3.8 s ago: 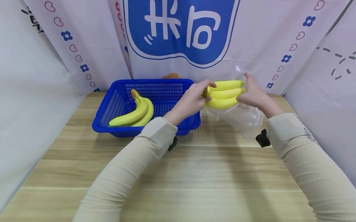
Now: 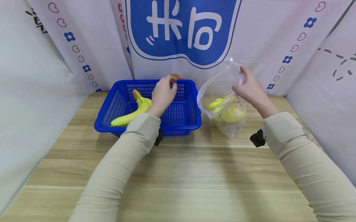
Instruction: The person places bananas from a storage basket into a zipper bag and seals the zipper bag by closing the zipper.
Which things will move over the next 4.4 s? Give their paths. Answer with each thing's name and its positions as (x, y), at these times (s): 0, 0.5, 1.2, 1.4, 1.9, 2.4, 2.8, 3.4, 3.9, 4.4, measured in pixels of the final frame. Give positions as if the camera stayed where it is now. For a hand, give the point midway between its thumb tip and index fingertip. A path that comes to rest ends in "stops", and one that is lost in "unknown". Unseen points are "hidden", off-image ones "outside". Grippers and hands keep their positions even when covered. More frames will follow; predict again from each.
bunch of yellow bananas: (135, 111) (135, 111) (145, 112) (146, 112) (147, 112) stops
left hand: (171, 82) (149, 90) (139, 106) (138, 108) (141, 110) (138, 110) (136, 111) (133, 111) (135, 115) (135, 114)
right hand: (233, 74) (238, 77) (238, 80) (238, 80) (238, 81) (238, 82) stops

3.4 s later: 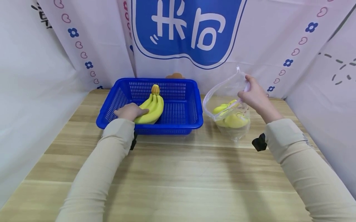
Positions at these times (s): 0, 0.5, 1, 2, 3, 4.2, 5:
bunch of yellow bananas: (152, 109) (153, 110) (152, 109) (154, 109) (158, 92) (199, 88) (216, 91)
left hand: (136, 109) (137, 113) (137, 112) (141, 112) (148, 98) (182, 92) (199, 95)

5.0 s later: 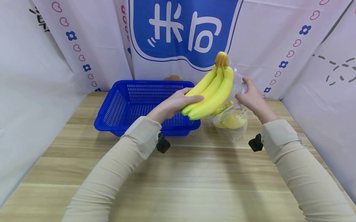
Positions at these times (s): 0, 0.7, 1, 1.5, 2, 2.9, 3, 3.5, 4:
bunch of yellow bananas: (211, 92) (216, 96) (215, 95) (213, 93) (209, 84) (215, 83) (217, 86) (217, 94) (222, 98)
left hand: (196, 96) (196, 95) (194, 92) (191, 88) (191, 83) (200, 88) (204, 92) (209, 95) (214, 99)
right hand: (236, 86) (236, 86) (233, 87) (232, 88) (233, 87) (231, 87) (230, 87) stops

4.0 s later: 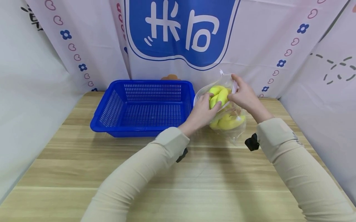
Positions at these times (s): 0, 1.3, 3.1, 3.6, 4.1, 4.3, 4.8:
bunch of yellow bananas: (220, 98) (229, 101) hidden hidden hidden hidden hidden
clear zipper bag with red print: (225, 109) (230, 106) (237, 115) (234, 115) (231, 114) (229, 114) (228, 116)
left hand: (212, 98) (209, 112) (202, 93) (195, 89) (205, 81) (220, 81) (238, 85)
right hand: (226, 85) (244, 76) unknown

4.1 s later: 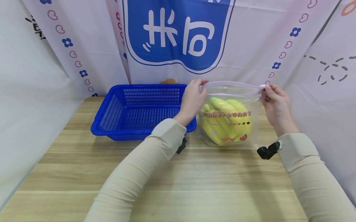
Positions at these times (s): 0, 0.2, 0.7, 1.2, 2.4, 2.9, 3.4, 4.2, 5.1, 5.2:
left hand: (202, 84) (215, 84) (232, 87) (235, 89) (228, 91) (227, 90) (230, 91) (210, 97) (213, 97) (213, 97)

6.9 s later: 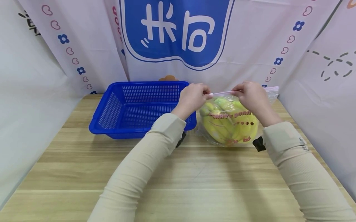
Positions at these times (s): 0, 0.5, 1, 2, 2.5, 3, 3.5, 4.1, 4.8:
clear zipper bag with red print: (230, 117) (231, 117) (231, 117) (231, 116) (231, 115) (232, 113) (232, 112) (229, 110) (234, 109)
left hand: (207, 97) (200, 95) (197, 94) (201, 93) (205, 111) (206, 114) (207, 117) (206, 114) (212, 114)
right hand: (227, 93) (233, 91) (238, 90) (254, 94) (252, 100) unknown

